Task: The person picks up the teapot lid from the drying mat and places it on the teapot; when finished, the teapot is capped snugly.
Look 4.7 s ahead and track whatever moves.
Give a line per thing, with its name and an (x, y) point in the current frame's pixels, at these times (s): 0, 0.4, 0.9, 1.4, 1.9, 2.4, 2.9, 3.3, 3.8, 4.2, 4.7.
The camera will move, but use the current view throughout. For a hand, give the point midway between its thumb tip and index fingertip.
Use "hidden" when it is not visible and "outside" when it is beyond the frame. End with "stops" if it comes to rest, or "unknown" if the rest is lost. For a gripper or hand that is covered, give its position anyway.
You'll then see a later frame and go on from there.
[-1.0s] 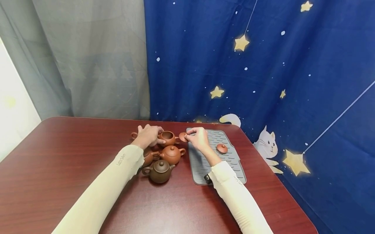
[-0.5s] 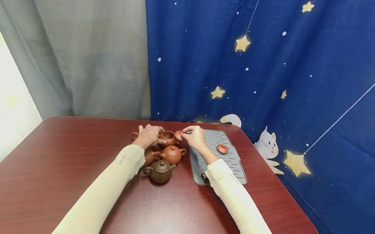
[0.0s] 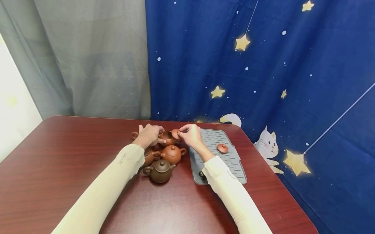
reddish-brown clay teapot lid: (176, 134) (173, 132) (169, 132) stops
left hand: (161, 137) (161, 137) (161, 136) (161, 137) (161, 137) (161, 137) (160, 137) (156, 135) (142, 136) stops
right hand: (175, 132) (172, 130) (167, 131) (166, 132) (167, 133) (176, 139) (188, 141) (197, 143) (210, 145) (217, 145) (221, 148)

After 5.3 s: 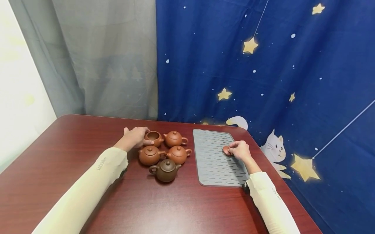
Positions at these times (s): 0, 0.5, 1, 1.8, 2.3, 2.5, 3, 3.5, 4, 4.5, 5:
reddish-brown clay teapot lid: (227, 150) (222, 148) (211, 144) (190, 139) (178, 138) (173, 136) (166, 135) (161, 133) (157, 134) (153, 133) (151, 134)
right hand: (226, 149) (220, 145) (209, 142) (188, 136) (176, 134) (172, 134) (164, 132) (159, 131) (156, 132) (152, 132) (150, 132)

